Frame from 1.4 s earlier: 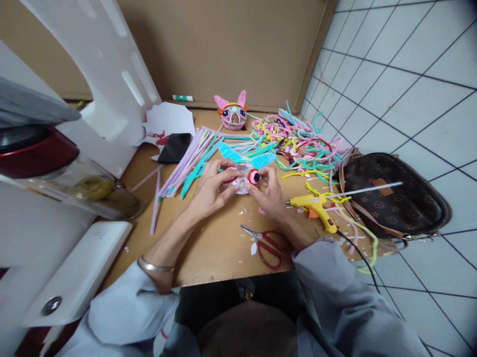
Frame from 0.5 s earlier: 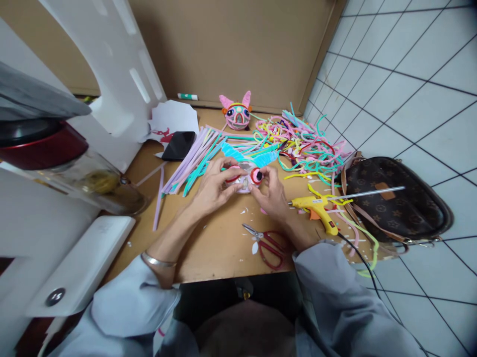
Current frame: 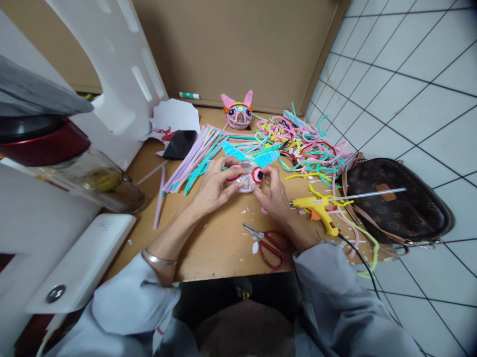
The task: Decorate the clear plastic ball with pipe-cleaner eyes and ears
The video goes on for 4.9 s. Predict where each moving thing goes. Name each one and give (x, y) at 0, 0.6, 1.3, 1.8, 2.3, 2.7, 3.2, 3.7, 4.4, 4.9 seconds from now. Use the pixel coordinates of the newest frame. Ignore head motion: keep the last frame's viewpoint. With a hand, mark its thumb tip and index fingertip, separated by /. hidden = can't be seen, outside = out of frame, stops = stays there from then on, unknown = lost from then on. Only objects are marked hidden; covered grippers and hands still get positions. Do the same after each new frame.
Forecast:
clear plastic ball with eyes and blue ears: (246, 176) (246, 175) (248, 174) (247, 174) (245, 172) (245, 172) (240, 165) (240, 158) stops
short light pink pipe cleaner piece: hidden hidden hidden hidden hidden (254, 164) (241, 172) (239, 172) (238, 175) (235, 176)
left hand: (245, 183)/(248, 173) (244, 182)/(242, 173) (245, 183)/(245, 177) (245, 184)/(246, 178) (242, 176)/(243, 170) (235, 170)/(241, 164) (240, 174)/(241, 177) (233, 170)/(234, 175) (233, 174)/(233, 183) (229, 171)/(228, 181)
right hand: (251, 186)/(259, 173) (253, 183)/(259, 170) (253, 183)/(251, 172) (252, 178)/(248, 180) (253, 175)/(249, 177) (260, 158)/(259, 161) (245, 170)/(244, 168) (240, 177)/(237, 182) (239, 180)/(245, 193) (243, 176)/(240, 185)

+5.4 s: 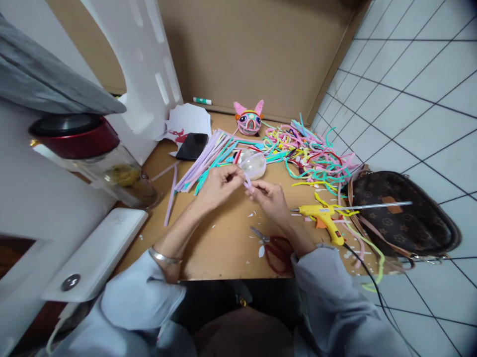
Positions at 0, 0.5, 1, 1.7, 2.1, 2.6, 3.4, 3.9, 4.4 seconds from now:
left hand: (243, 177)/(242, 186) (242, 183)/(240, 188) (252, 173)/(242, 185) (251, 171)/(240, 184) (252, 172)/(240, 184) (255, 175)/(241, 185) (249, 178)/(249, 178) (248, 180)/(251, 180) (249, 179)/(251, 182)
right hand: (247, 189)/(244, 191) (243, 197)/(241, 204) (245, 193)/(246, 198) (249, 194)/(248, 199) (250, 194)/(251, 199) (248, 194)/(248, 200) (252, 190)/(252, 196) (253, 190)/(252, 199) (252, 191)/(253, 200)

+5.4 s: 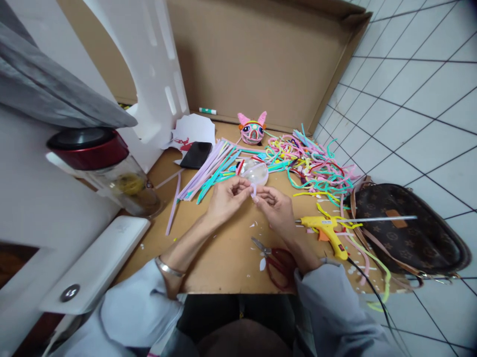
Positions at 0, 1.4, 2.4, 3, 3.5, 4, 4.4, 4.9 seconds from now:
clear plastic ball with eyes and blue ears: (255, 174) (262, 189) (264, 190) stops
short light pink pipe cleaner piece: (254, 190) (271, 186) (265, 194) (267, 194) (272, 192) stops
left hand: (255, 190)/(251, 190) (254, 200)/(261, 177) (263, 196)/(265, 182) (263, 197)/(267, 186) (262, 197)/(264, 192) stops
right hand: (253, 198)/(251, 194) (272, 191)/(273, 191) (262, 200)/(264, 200) (265, 200)/(267, 202) (267, 199)/(277, 198) stops

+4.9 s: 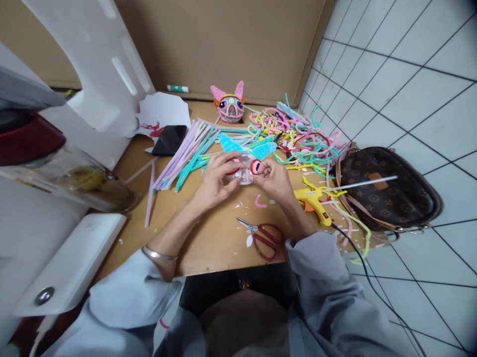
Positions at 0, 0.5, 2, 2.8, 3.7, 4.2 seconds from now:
short light pink pipe cleaner piece: (256, 168) (256, 168) (257, 166) (256, 166) (238, 161) (238, 161)
right hand: (248, 177)/(259, 174) (249, 178)/(259, 175) (249, 177)/(258, 174) (249, 177)/(258, 174) (251, 174)/(238, 165) (248, 174)/(237, 166)

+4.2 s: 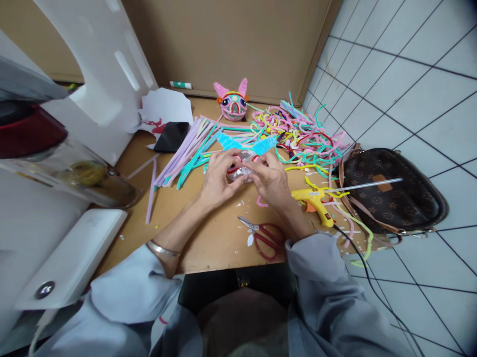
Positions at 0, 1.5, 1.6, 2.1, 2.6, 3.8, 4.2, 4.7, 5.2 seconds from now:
left hand: (250, 176)/(240, 170) (246, 175)/(241, 169) (245, 174)/(241, 169) (244, 175)/(241, 170) (245, 175)/(245, 165) (242, 175)/(251, 169) stops
right hand: (250, 173)/(239, 164) (249, 173)/(240, 163) (250, 172)/(240, 163) (251, 173)/(241, 163) (250, 171)/(245, 156) (253, 172)/(246, 155) (254, 174)/(242, 161) stops

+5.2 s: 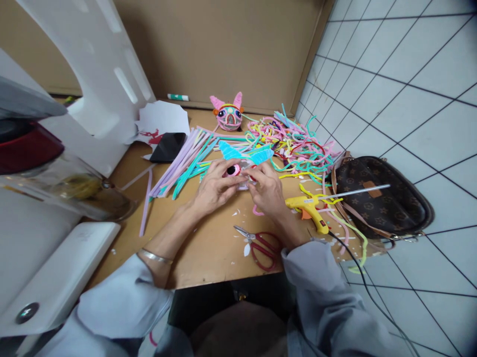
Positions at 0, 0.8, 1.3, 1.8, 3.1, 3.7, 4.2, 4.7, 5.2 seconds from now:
yellow hot glue gun: (307, 206) (307, 206) (307, 205) (313, 184) (274, 158) stops
right hand: (248, 183)/(240, 173) (310, 183)/(303, 195) (312, 211)/(316, 215) (302, 193)/(316, 196) (276, 169)/(282, 160) (278, 169)/(281, 161) (280, 169)/(282, 164) stops

